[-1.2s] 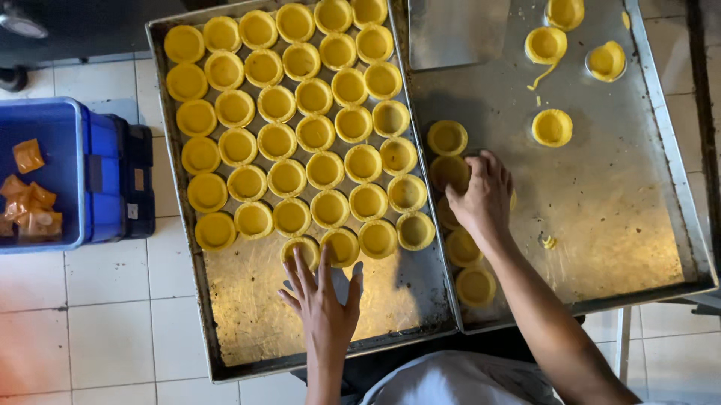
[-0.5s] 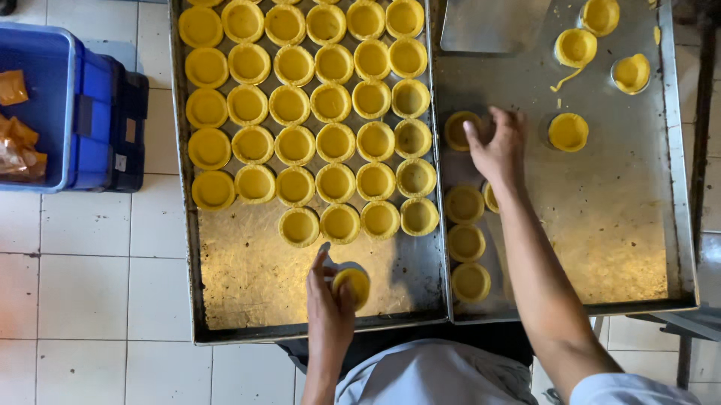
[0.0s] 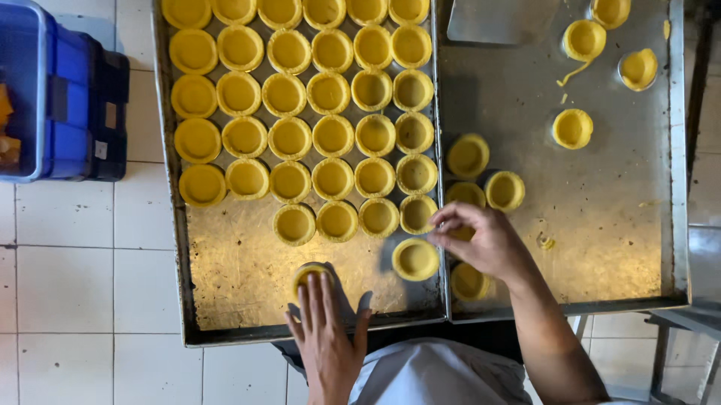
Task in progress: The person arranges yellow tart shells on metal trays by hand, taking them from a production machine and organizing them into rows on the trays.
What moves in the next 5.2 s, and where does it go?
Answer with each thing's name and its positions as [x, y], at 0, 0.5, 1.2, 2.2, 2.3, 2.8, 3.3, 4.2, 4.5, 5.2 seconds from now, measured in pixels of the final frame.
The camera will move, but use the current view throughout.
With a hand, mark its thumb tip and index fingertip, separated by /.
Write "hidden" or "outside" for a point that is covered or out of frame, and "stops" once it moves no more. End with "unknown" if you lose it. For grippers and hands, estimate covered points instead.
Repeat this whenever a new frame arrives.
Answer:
yellow tart shell: [312, 282] [341, 288] [194, 246] [205, 231] stops
yellow tart shell: [416, 260] [384, 281] [241, 230] [250, 224] stops
yellow tart shell: [467, 156] [476, 173] [363, 308] [290, 299] [295, 297] [304, 295] [309, 300] [334, 266] stops
yellow tart shell: [572, 128] [572, 128] [572, 128] [511, 220] [484, 235] [354, 295] [353, 292] [377, 262] stops
yellow tart shell: hidden hidden hidden hidden hidden [465, 123] [411, 265] [420, 256] stops
yellow tart shell: hidden hidden hidden hidden hidden hidden hidden [462, 125] [483, 134] [513, 197]
left hand: [367, 313]/[322, 278] [414, 333]/[372, 284] [267, 268]/[229, 233] [351, 319]/[307, 287] [357, 316]/[314, 283] [364, 317]/[327, 280] [377, 336]/[344, 292] [414, 299]/[368, 256] [405, 289]/[370, 250] [444, 286]/[414, 235]
right hand: [441, 230]/[441, 217] [477, 171]/[494, 161] [533, 164]/[537, 150] [506, 224]/[524, 205] [477, 246]/[487, 221] [470, 129]/[493, 121] [416, 258]/[422, 235] [476, 129]/[499, 106] [494, 126]/[505, 121] [510, 195]/[525, 181]

